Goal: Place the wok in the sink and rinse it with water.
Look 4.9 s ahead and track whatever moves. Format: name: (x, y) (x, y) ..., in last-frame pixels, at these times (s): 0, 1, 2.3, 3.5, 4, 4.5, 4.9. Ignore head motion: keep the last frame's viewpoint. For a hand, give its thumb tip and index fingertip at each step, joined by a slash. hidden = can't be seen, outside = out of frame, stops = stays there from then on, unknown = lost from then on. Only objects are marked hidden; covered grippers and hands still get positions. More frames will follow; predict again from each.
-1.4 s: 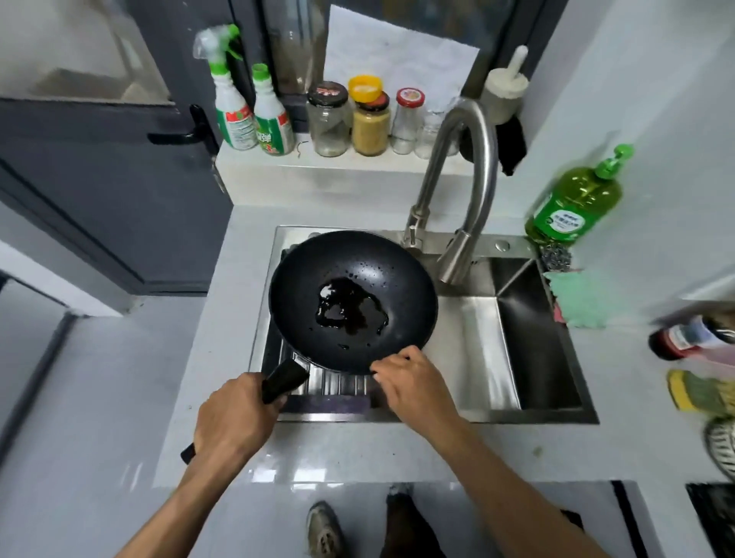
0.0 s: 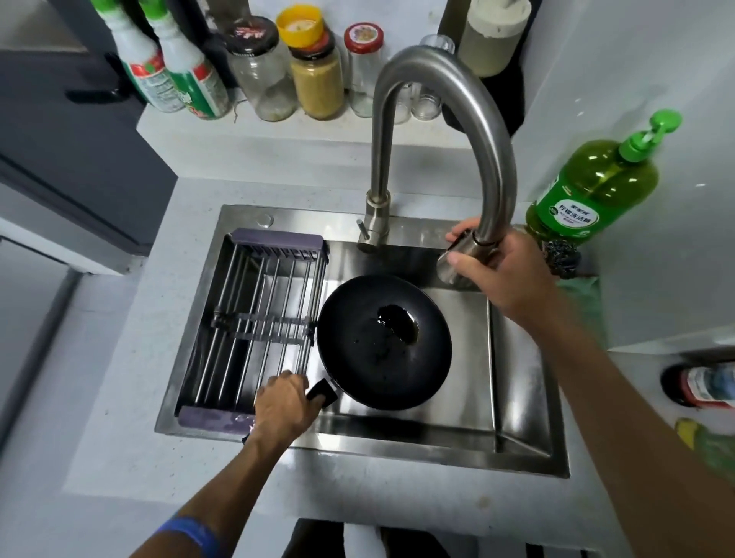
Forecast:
steel gooseneck faucet with pull-out sprayer: (466, 257) (460, 257) (432, 254) (445, 248) (461, 261) (477, 288) (441, 301)
left hand: (323, 391)/(307, 385) (283, 432)/(279, 410) (291, 438)/(294, 409) (291, 433)/(284, 418) (294, 433)/(283, 419) (284, 433)/(279, 422) (281, 433)/(279, 422)
right hand: (449, 258)/(452, 241) (444, 247)/(451, 268) (416, 249)/(410, 249) (434, 247)/(435, 249) (447, 266)/(451, 274) (451, 291)/(465, 291) (419, 294)/(429, 310)

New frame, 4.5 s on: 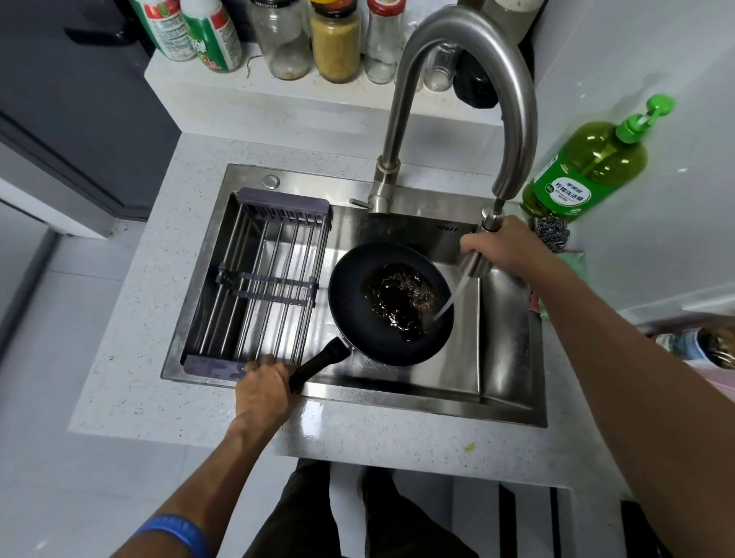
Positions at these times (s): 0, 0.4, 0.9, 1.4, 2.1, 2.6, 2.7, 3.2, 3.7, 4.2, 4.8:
steel gooseneck faucet with pull-out sprayer: (482, 249) (447, 261) (435, 225) (450, 216) (468, 260) (435, 267) (425, 262) (409, 233) (441, 220) (471, 240) (418, 265)
right hand: (460, 248)/(470, 252) (428, 251)/(436, 269) (420, 222)/(421, 225) (438, 220)/(441, 213) (446, 262)/(462, 267) (415, 263)/(427, 280) (407, 260)/(414, 276) (397, 234)/(396, 224) (422, 225)/(424, 212) (448, 253)/(468, 255) (400, 262)/(400, 266)

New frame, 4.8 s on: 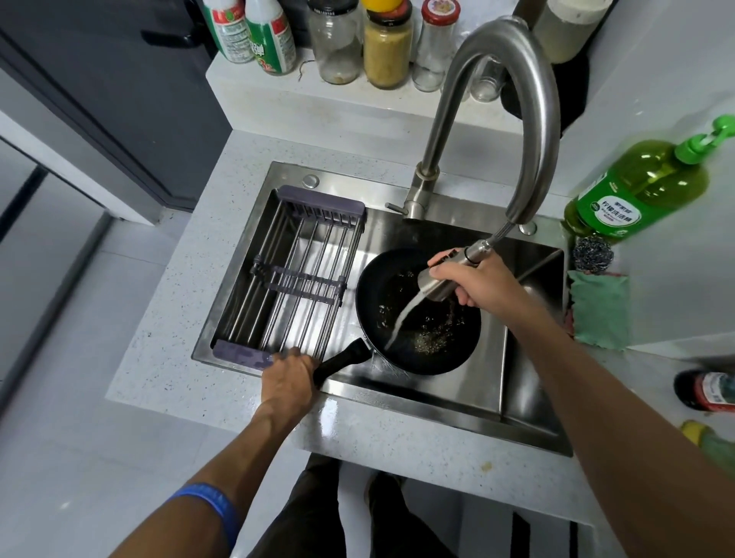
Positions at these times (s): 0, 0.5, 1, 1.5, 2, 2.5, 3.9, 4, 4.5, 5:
black wok: (416, 313) (417, 311) (419, 311) (418, 312) (416, 312) (418, 310) (419, 311) (419, 309) (421, 312) (466, 336)
steel gooseneck faucet with pull-out sprayer: (450, 273) (453, 238) (503, 257) (493, 286) (461, 289) (437, 233) (484, 242) stops
left hand: (315, 373)/(310, 362) (316, 373)/(310, 363) (320, 377)/(313, 363) (319, 377)/(313, 365) (315, 374)/(309, 368) (321, 378)/(321, 362) (325, 376)/(317, 361) (347, 373)/(339, 351) (380, 359)/(357, 350) (404, 384)/(387, 384)
right hand: (432, 268)/(431, 272) (436, 245)/(437, 226) (483, 265)/(497, 274) (471, 286)/(493, 296) (438, 286)/(449, 294) (419, 236)/(421, 219) (467, 236)/(482, 245) (484, 263)/(488, 261) (461, 363)/(459, 346) (509, 293)/(530, 318)

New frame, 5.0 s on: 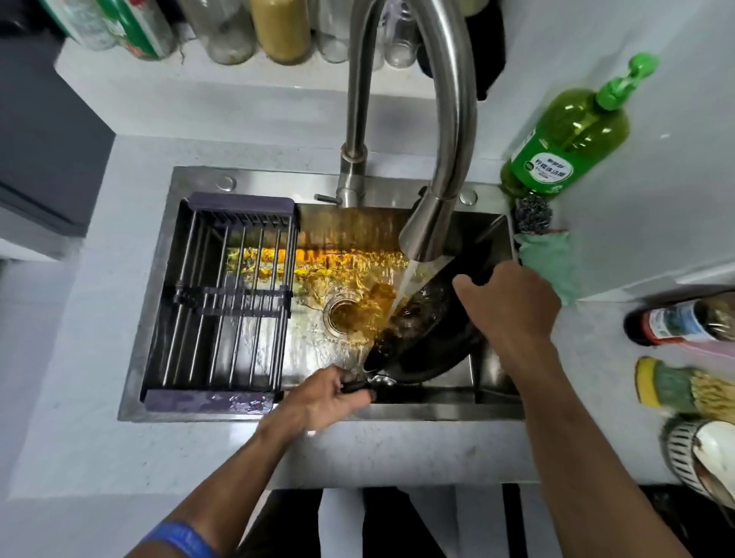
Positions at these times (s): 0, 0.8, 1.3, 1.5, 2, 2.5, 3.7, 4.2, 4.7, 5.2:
black wok: (427, 328) (398, 299) (400, 318) (419, 311) (418, 290) (404, 317) (430, 311) (444, 333) (441, 329) (434, 338)
left hand: (372, 392)/(355, 394) (329, 382)/(314, 362) (322, 389)/(319, 371) (340, 406)/(343, 390) (351, 397)/(339, 367) (331, 398)/(326, 380) (347, 403)/(346, 401) (351, 425)/(366, 406) (320, 210)/(328, 222) (351, 269)/(353, 275)
right hand: (463, 274)/(489, 297) (448, 377)/(457, 337) (471, 348)/(466, 345) (491, 318)/(484, 322) (475, 360)/(481, 315) (478, 349)/(475, 338) (511, 320)/(511, 317) (482, 281)/(502, 249) (511, 331)/(517, 282) (495, 328)/(499, 299)

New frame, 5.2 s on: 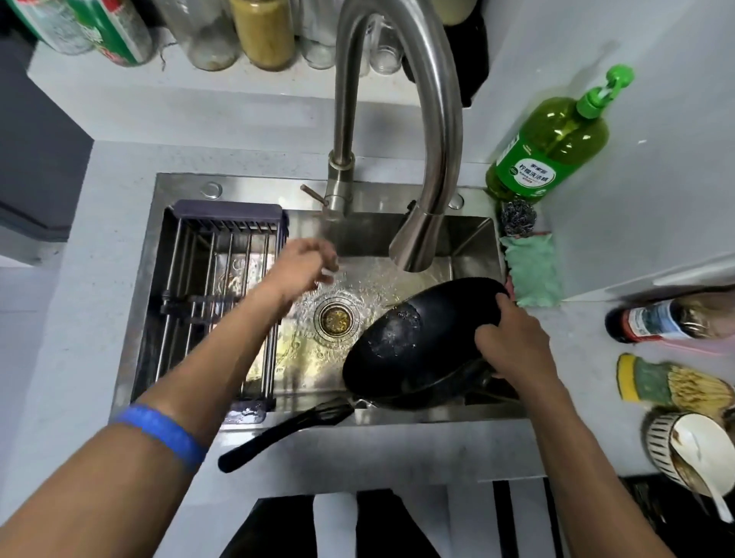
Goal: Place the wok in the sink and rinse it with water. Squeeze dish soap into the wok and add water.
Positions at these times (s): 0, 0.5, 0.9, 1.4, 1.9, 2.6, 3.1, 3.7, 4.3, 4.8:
black wok: (425, 343) (422, 343) (390, 338) (400, 302) (557, 210) (593, 187) (569, 169) (483, 260) (366, 320) (382, 303)
steel gooseneck faucet with pull-out sprayer: (417, 240) (417, 240) (376, 249) (260, 226) (260, 226) (260, 226) (260, 226) (260, 226) (304, 243) (434, 235)
left hand: (342, 278)/(344, 283) (363, 420)/(349, 425) (340, 410)/(320, 409) (349, 381)/(331, 372) (430, 294)/(407, 270) (479, 267)/(444, 241) (466, 265)/(428, 240) (399, 353)/(374, 329) (303, 380)/(290, 371) (338, 364)/(320, 352)
right hand: (484, 333)/(487, 303) (456, 276)/(471, 273) (412, 271)/(379, 190) (445, 271)/(422, 237) (609, 57)/(589, 59) (601, 66)/(591, 85) (603, 59)/(590, 82) (583, 103)/(567, 125) (283, 210)/(282, 191) (500, 234)/(502, 221)

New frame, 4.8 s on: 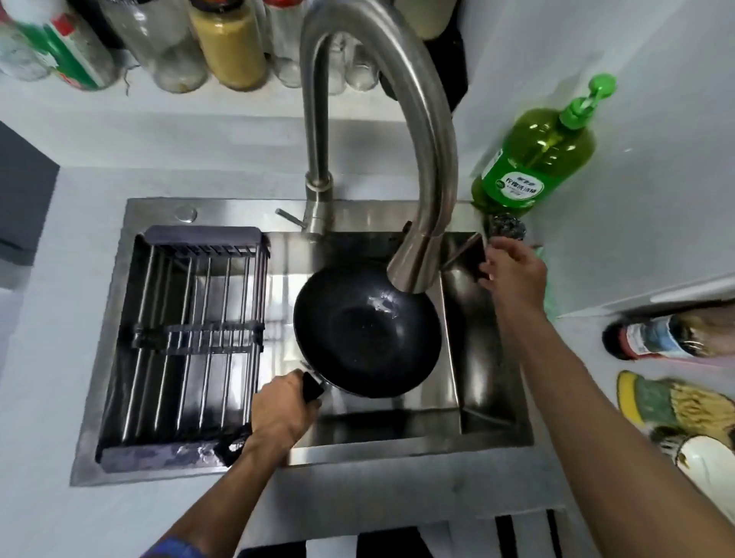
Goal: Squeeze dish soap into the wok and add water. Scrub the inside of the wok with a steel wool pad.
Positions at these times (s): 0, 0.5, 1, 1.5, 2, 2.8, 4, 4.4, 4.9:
steel wool pad: (505, 228) (502, 219) (513, 208) (385, 348) (353, 317) (348, 351) (367, 324) (353, 342) (362, 325)
left hand: (322, 397)/(303, 385) (318, 368)/(302, 362) (292, 210)/(294, 215) (315, 390)/(297, 370) (311, 405)/(295, 383) (313, 403)/(296, 387) (311, 391)/(295, 369) (297, 402)/(295, 383) (305, 398)/(293, 386)
right hand: (486, 254)/(488, 241) (496, 227)/(504, 231) (507, 217)/(513, 197) (387, 359)/(381, 346) (346, 348)/(356, 323) (331, 366)/(333, 346) (347, 352)/(354, 333) (333, 357)/(331, 344) (352, 346)/(351, 330)

